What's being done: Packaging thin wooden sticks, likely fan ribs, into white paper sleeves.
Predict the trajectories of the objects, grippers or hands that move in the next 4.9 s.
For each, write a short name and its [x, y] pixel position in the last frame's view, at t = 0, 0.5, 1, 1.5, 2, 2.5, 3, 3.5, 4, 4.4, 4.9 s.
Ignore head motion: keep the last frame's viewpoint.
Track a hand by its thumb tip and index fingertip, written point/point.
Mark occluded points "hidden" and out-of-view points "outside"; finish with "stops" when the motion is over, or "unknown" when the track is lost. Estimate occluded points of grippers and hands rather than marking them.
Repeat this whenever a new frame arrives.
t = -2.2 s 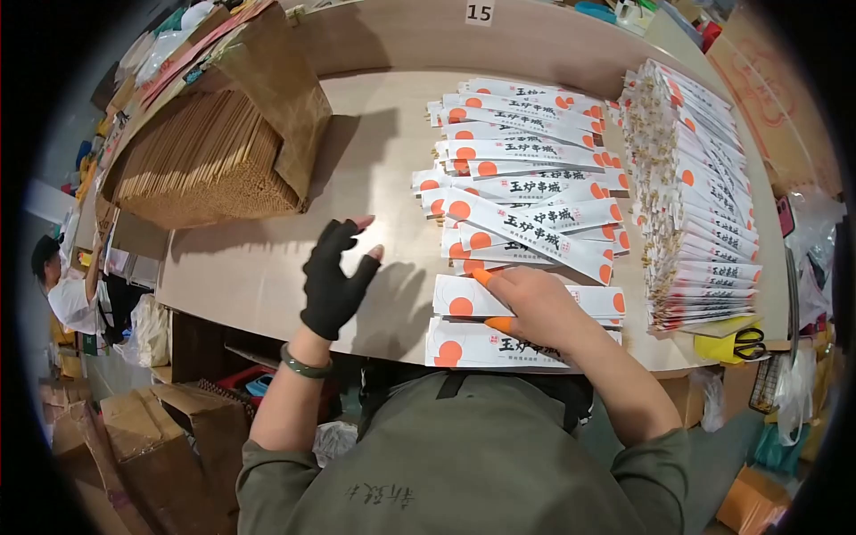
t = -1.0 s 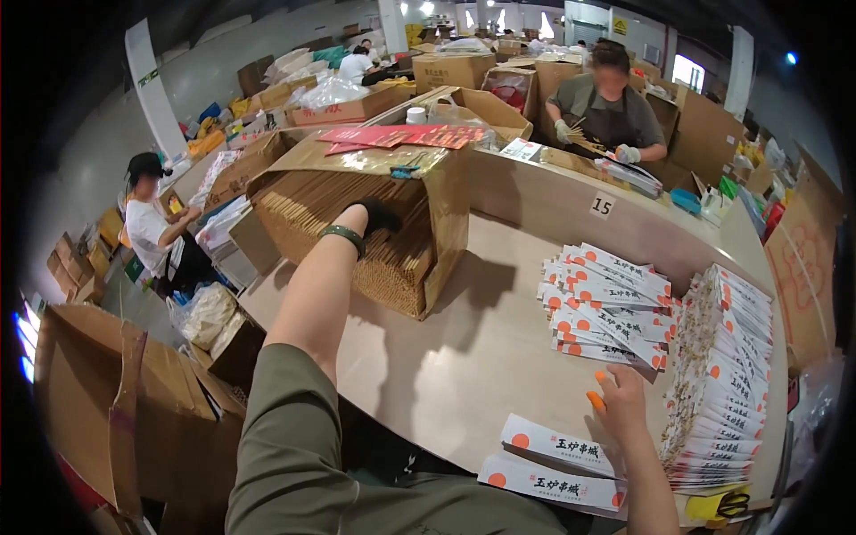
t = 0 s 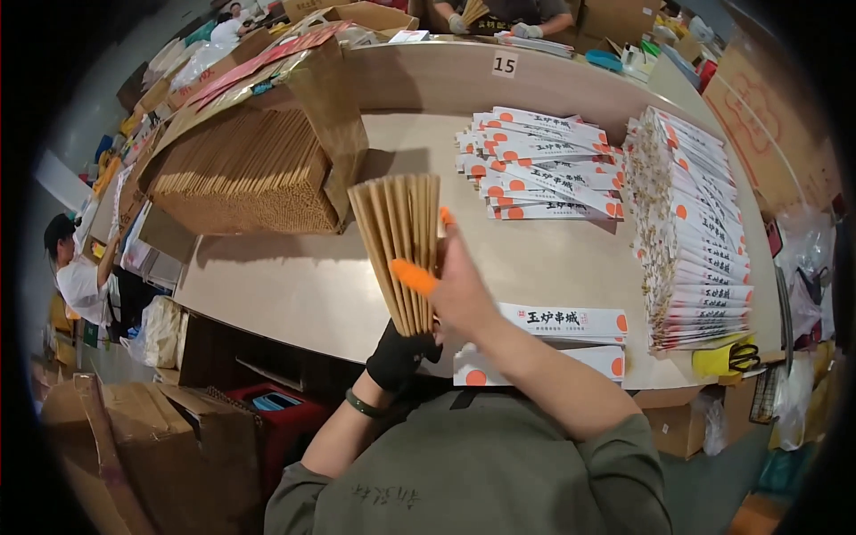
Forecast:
bundle of wooden sticks: [404, 254] [389, 252] [398, 242] [458, 311] [462, 247] [441, 277] [413, 269] [436, 230] [404, 234] [409, 238] [380, 241]
left hand: [438, 336]/[439, 307] [423, 326]/[432, 295] [426, 320]/[432, 302] [373, 297]/[380, 275] [465, 324]/[455, 308] [459, 351]/[454, 344] [450, 342]/[450, 343] [465, 306]/[453, 299] [441, 306]/[439, 297] [436, 309]/[430, 301] [403, 306]/[400, 303]
right hand: [400, 267]/[429, 219] [511, 347]/[507, 328] [507, 341]/[503, 321] [512, 353]/[508, 324] [509, 347]/[510, 305] [528, 392]/[526, 355] [519, 392]/[509, 360] [533, 343]/[522, 301] [512, 329]/[511, 297] [521, 335]/[520, 327] [515, 337]/[519, 326]

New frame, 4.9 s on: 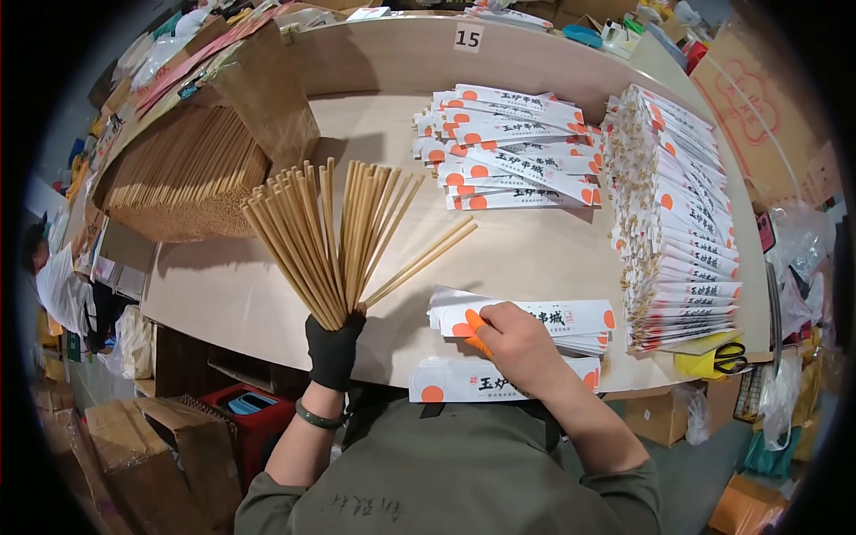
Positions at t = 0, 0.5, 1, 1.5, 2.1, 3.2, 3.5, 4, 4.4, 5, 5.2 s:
bundle of wooden sticks: [330, 241] [322, 258] [350, 270] [327, 208] [337, 230] [312, 193] [342, 174] [351, 210] [334, 228] [351, 235] [344, 227]
white paper sleeve: [528, 318] [537, 305] [545, 308] [521, 241] stops
white paper sleeve: hidden hidden hidden [530, 316] [530, 319] [578, 234] [535, 264] [520, 249] stops
white paper sleeve: hidden hidden hidden hidden hidden hidden hidden [534, 322] [549, 310] [549, 309] [547, 303]
left hand: [359, 309]/[355, 307] [341, 320]/[331, 309] [332, 321]/[318, 300] [376, 289]/[370, 278] [360, 302]/[356, 300] [369, 264]/[368, 261] [416, 269]/[418, 261] [379, 285]/[376, 289] [349, 306]/[346, 306] [342, 315]/[333, 308] [334, 309]/[324, 297]
right hand: [479, 341]/[482, 329] [487, 303]/[502, 302] [487, 319]/[493, 308] [483, 348]/[477, 326] [486, 334]/[490, 323] [525, 234]/[525, 220] [453, 300]/[453, 287] [491, 338]/[491, 329] [500, 306]/[515, 306] [501, 316]/[510, 309] [505, 315]/[507, 304]

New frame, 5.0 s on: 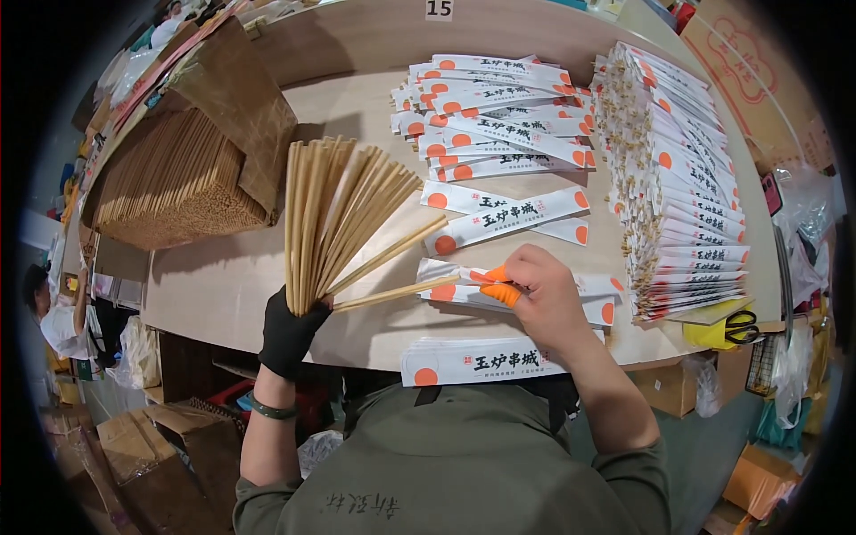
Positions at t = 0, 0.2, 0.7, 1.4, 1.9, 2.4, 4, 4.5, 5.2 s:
bundle of wooden sticks: [332, 221] [323, 214] [324, 182] [293, 174] [353, 124] [326, 192] [363, 242] [318, 172] [317, 222]
white paper sleeve: [542, 281] [539, 275] [541, 261] [555, 188] [532, 214] [539, 196] stops
white paper sleeve: hidden hidden hidden hidden hidden [525, 303] [553, 270] [509, 190] hidden
white paper sleeve: hidden hidden hidden hidden hidden hidden hidden [521, 293] [543, 279]
left hand: [328, 303]/[321, 296] [320, 297]/[310, 286] [325, 271]/[314, 264] [343, 248]/[343, 244] [405, 220]/[406, 210] [355, 269]/[356, 270] [338, 300]/[328, 281] [357, 246]/[362, 250] [339, 280]/[329, 270]
right hand: [491, 291]/[500, 283] [495, 290]/[496, 278] [511, 260]/[508, 252] [522, 196]/[531, 181] [430, 248]/[431, 240] [480, 320]/[478, 306] [486, 279]/[485, 272] [478, 311]/[467, 295] [482, 280]/[495, 275]

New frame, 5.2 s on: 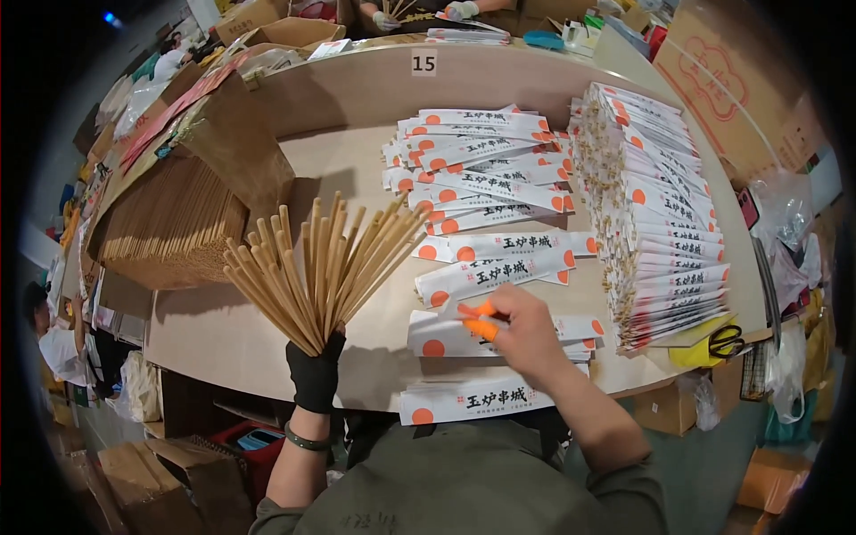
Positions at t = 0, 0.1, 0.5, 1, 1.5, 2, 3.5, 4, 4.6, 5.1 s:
bundle of wooden sticks: [318, 274] [324, 280] [317, 293] [350, 208] [319, 249] [319, 262] [342, 270] [308, 268] [332, 262] [323, 275]
white paper sleeve: [528, 321] [531, 313] [534, 308] [500, 272] [508, 269] stops
white paper sleeve: hidden hidden hidden hidden [513, 340] [533, 314] [482, 241] stops
white paper sleeve: hidden hidden hidden hidden hidden hidden [506, 336] [506, 336] [508, 337] [518, 319]
left hand: [340, 328]/[330, 319] [341, 334]/[332, 325] [333, 349]/[327, 336] [380, 297]/[378, 297] [349, 318]/[349, 319] [341, 329]/[337, 330] [374, 304]/[376, 301] [351, 321]/[344, 313] [358, 328]/[361, 327] [343, 349]/[341, 341]
right hand: [471, 326]/[483, 321] [477, 313]/[487, 310] [484, 311]/[490, 309] [442, 329]/[441, 315] [459, 359]/[463, 354] [484, 315]/[499, 318] [332, 337]/[344, 269] [432, 364]/[432, 326] [471, 359]/[464, 344] [470, 328]/[485, 326]

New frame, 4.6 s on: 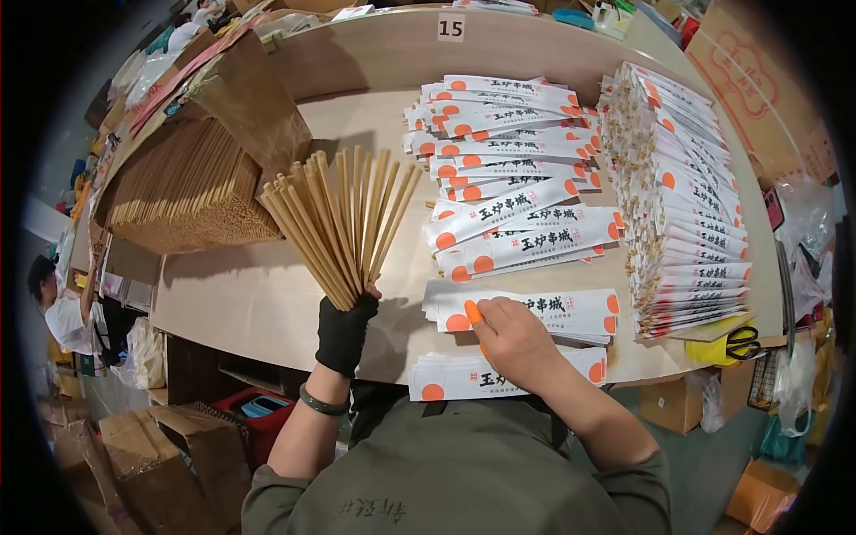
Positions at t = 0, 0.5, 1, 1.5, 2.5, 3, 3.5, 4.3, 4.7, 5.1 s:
bundle of wooden sticks: [345, 225] [336, 238] [328, 256] [347, 231] [316, 254] [327, 210] [326, 246] [344, 213] [332, 228] [322, 241]
white paper sleeve: [527, 313] [539, 294] [549, 295] [507, 207] stops
white paper sleeve: hidden hidden hidden [524, 312] [544, 299] [525, 244] [525, 244] hidden hidden hidden
white paper sleeve: hidden hidden hidden hidden hidden [521, 311] [545, 299] [525, 247] stops
white paper sleeve: hidden hidden hidden hidden hidden hidden hidden [525, 312] [535, 304] [549, 291]
left hand: [369, 295]/[373, 293] [352, 316]/[351, 308] [331, 309]/[320, 296] [355, 276]/[347, 269] [327, 299]/[317, 295] [371, 276]/[375, 273] [346, 307]/[348, 307] [371, 274]/[370, 281] [356, 298]/[358, 304] [330, 317]/[331, 318]
right hand: [486, 333]/[480, 317] [487, 300]/[504, 300] [501, 299]/[510, 294] [473, 310]/[467, 293] [494, 304]/[504, 302] [472, 317]/[470, 297] [494, 301]/[510, 302] [482, 327]/[477, 312] [490, 313]/[501, 311] [504, 295]/[520, 291]

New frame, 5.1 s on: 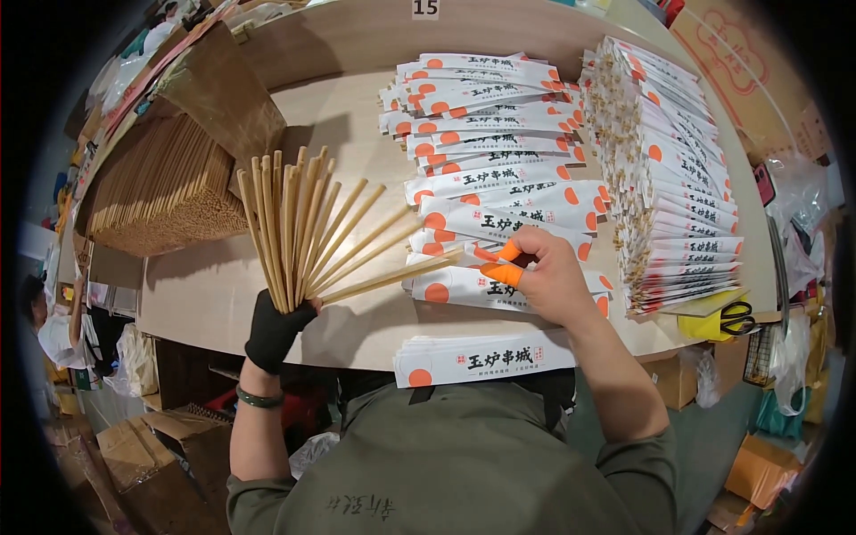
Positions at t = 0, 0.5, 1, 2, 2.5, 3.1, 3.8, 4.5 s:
bundle of wooden sticks: [297, 230] [248, 204] [316, 196] [288, 196] [305, 212] [288, 248] [327, 227] [305, 239]
white paper sleeve: [535, 267] [545, 199] [478, 185] stops
white paper sleeve: hidden hidden [513, 289] [498, 256] stops
white paper sleeve: hidden hidden hidden hidden [515, 287] [537, 271] [494, 201] [494, 201]
white paper sleeve: hidden hidden hidden hidden hidden hidden [507, 294] [533, 266]
left hand: [310, 307]/[311, 308] [308, 246]/[322, 243] [345, 253]/[346, 256] [364, 252]/[374, 254] [335, 269]/[341, 269] [311, 299]/[307, 300] [337, 271]/[333, 261] [315, 305]/[317, 305]
right hand: [487, 274]/[503, 269] [495, 229]/[499, 224] [469, 309]/[465, 298] [428, 280]/[422, 264] [465, 310]/[466, 303] [489, 273]/[502, 267] [460, 313]/[462, 301] [480, 269]/[492, 269]

